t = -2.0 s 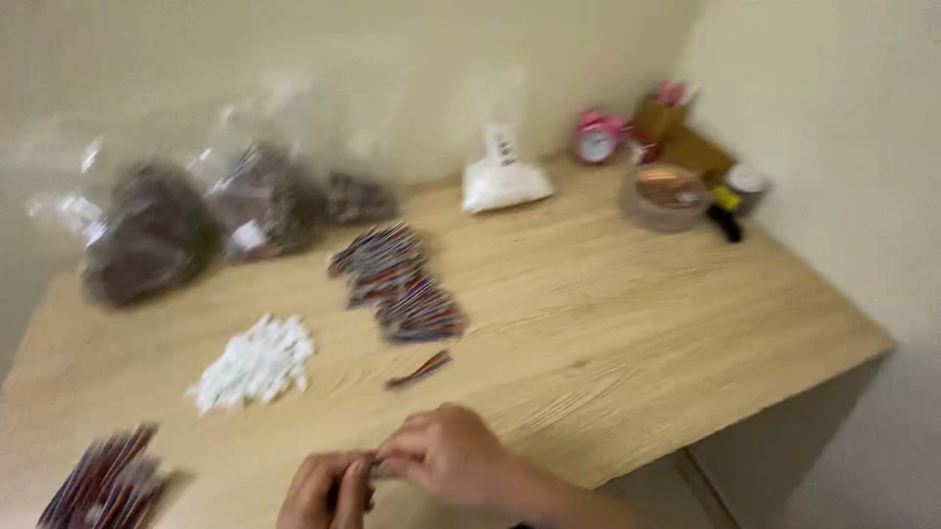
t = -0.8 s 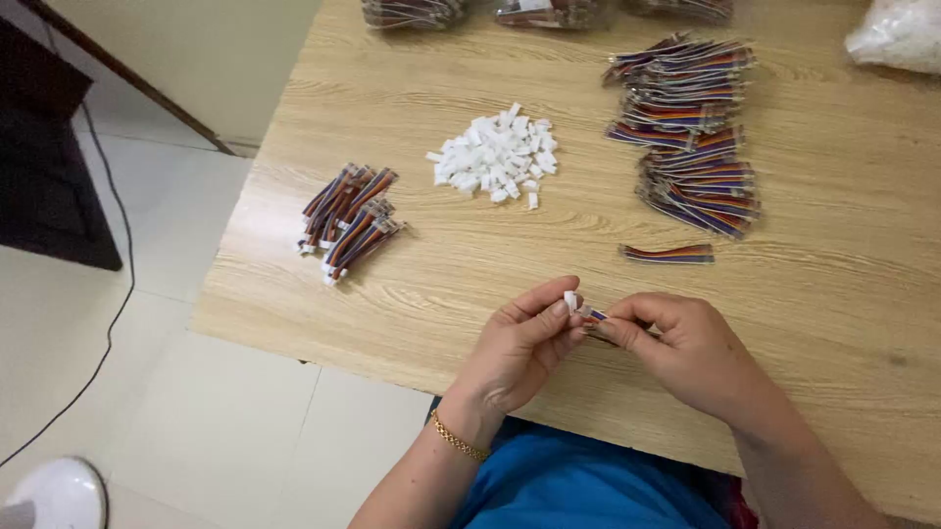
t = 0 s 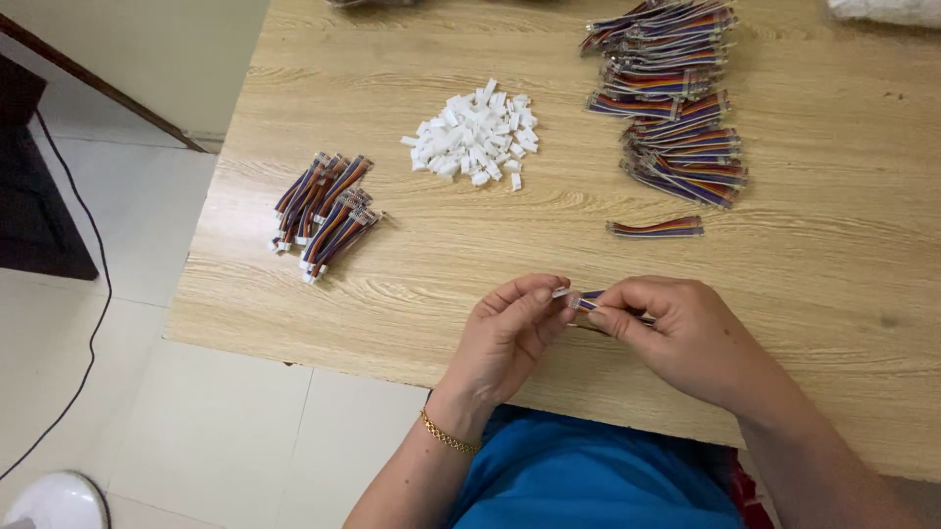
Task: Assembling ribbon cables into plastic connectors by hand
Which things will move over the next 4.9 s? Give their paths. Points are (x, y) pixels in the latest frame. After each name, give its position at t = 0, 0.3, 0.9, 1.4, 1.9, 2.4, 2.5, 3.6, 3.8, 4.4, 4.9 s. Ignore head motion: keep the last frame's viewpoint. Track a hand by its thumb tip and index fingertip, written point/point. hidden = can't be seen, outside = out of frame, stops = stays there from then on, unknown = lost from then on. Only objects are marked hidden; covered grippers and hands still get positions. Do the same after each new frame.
white plastic connector: (560, 292) (561, 301) (567, 310) (566, 310) (567, 306) (566, 309) (564, 309) (568, 313) (567, 312) (570, 314) (577, 314)
left hand: (548, 293)/(556, 280) (558, 315)/(558, 285) (561, 322)/(564, 293) (568, 324)/(569, 297) (562, 317)/(567, 294) (562, 319)/(568, 299) (563, 320)/(567, 300) (572, 322)/(573, 300) (573, 320)/(573, 300) (574, 321)/(576, 300) (578, 323)/(582, 301)
right hand: (598, 310)/(593, 321) (596, 317)/(594, 325) (598, 322)/(602, 331) (599, 321)/(602, 327) (604, 317)/(606, 325) (601, 324)/(602, 327) (600, 323)/(601, 324) (604, 320)/(612, 331) (601, 317)/(608, 333) (604, 320)/(611, 334) (607, 322)/(620, 336)

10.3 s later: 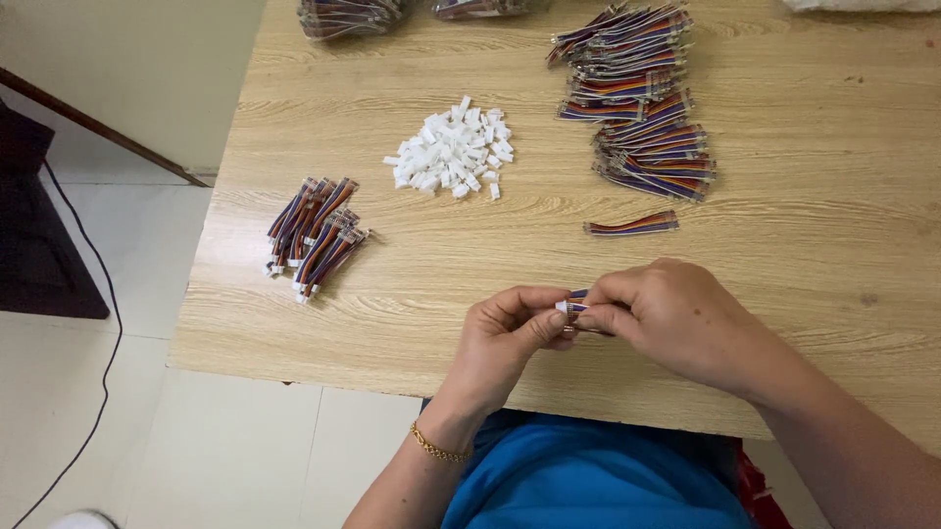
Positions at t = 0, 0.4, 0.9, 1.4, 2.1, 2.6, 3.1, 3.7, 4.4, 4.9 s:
multicolored ribbon cable: (581, 307) (581, 308) (579, 312) (572, 298) (570, 304) (570, 275) (571, 270) (574, 268) (569, 277) (577, 281)
white plastic connector: (562, 306) (564, 308) (566, 312) (554, 297) (558, 303) (529, 271) (531, 259) (532, 256) (531, 267) (540, 274)
left hand: (562, 317)/(567, 299) (566, 317)/(572, 299) (568, 321)/(573, 304) (555, 305)/(558, 284) (560, 310)/(562, 295) (516, 260)/(520, 242) (549, 276)/(554, 275) (531, 274)/(540, 278) (539, 279)/(548, 280) (525, 272)/(534, 258)
right hand: (585, 316)/(594, 322) (582, 316)/(597, 316) (584, 320)/(598, 324) (580, 303)/(595, 310) (573, 303)/(582, 314) (581, 280)/(582, 295) (578, 284)/(589, 303) (584, 281)/(588, 292) (554, 280)/(562, 291) (561, 289)/(567, 299)

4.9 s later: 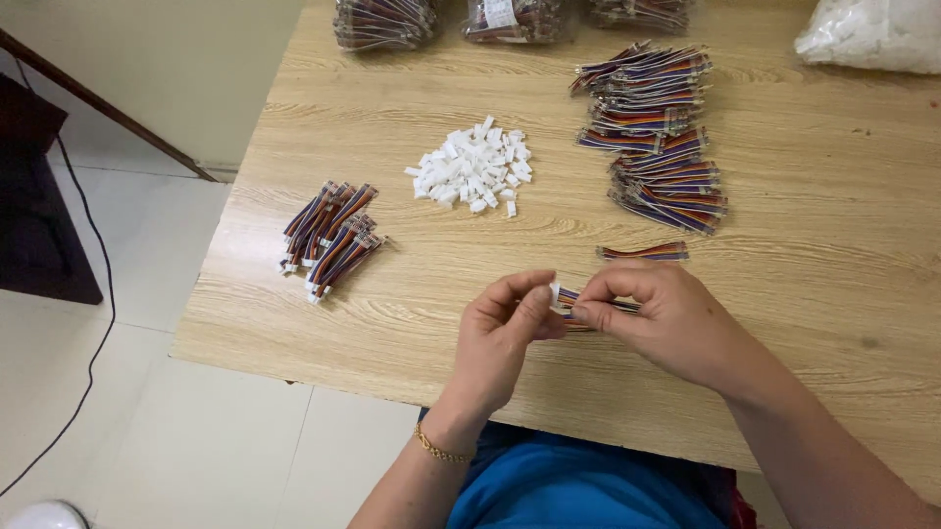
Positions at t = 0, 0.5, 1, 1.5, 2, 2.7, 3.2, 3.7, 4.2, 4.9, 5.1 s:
left hand: (541, 290)/(549, 276) (547, 301)/(555, 289) (545, 301)/(552, 289) (546, 300)/(556, 288) (546, 301)/(555, 290) (549, 301)/(558, 292) (552, 302)/(557, 288) stops
right hand: (576, 309)/(582, 319) (586, 358)/(582, 360) (581, 319)/(594, 331) (582, 316)/(597, 326) (578, 314)/(592, 324) (583, 314)/(600, 327) (586, 308)/(598, 321) (586, 318)/(596, 323) (582, 317)/(595, 330) (585, 318)/(596, 329) (589, 312)/(598, 325)

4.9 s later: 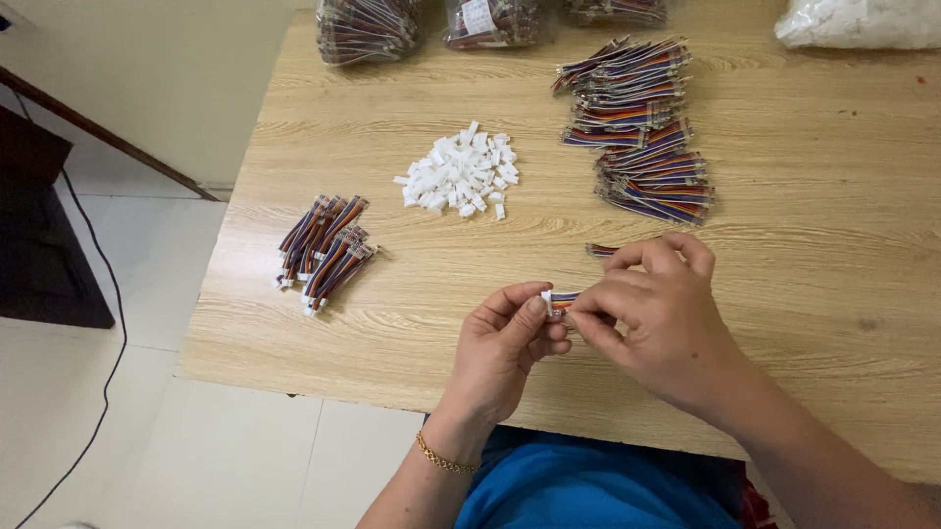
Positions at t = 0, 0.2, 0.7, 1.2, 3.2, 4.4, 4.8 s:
multicolored ribbon cable: (569, 301) (569, 298) (568, 299) (565, 311) (561, 265) stops
white plastic connector: (547, 300) (547, 297) (552, 295) (553, 301) hidden (504, 299) (504, 299)
multicolored ribbon cable: (606, 250) (606, 250) (606, 250) (606, 250) (606, 250) (635, 224) (605, 304)
left hand: (540, 304)/(547, 291) (543, 303)/(546, 289) (548, 300)/(550, 286) (551, 307)/(553, 295) (523, 279)/(515, 261) (624, 230)/(630, 229) (598, 296)/(607, 298)

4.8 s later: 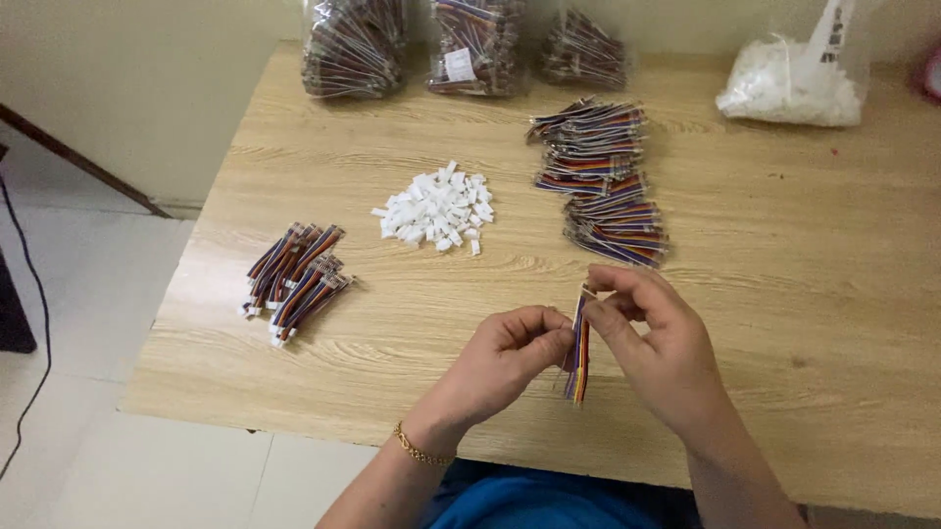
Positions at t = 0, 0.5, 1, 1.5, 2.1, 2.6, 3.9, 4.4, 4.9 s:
multicolored ribbon cable: (579, 345) (580, 335) (580, 336) (587, 332) (583, 340) (566, 347) (566, 328) (575, 321) (554, 325)
left hand: (571, 336)/(578, 338) (587, 334)/(596, 331) (587, 331)/(592, 334) (577, 336)/(578, 349) (560, 343)/(569, 349) (551, 347)/(542, 342) (486, 252)/(467, 241) (483, 254)/(474, 251) (549, 344)/(546, 333)
right hand: (590, 306)/(594, 272) (593, 297)/(588, 296) (598, 298)/(593, 303) (606, 304)/(600, 299) (604, 339)/(598, 332) (573, 342)/(586, 355) (566, 329)/(565, 333) (578, 321)/(574, 334) (555, 324)/(549, 337)

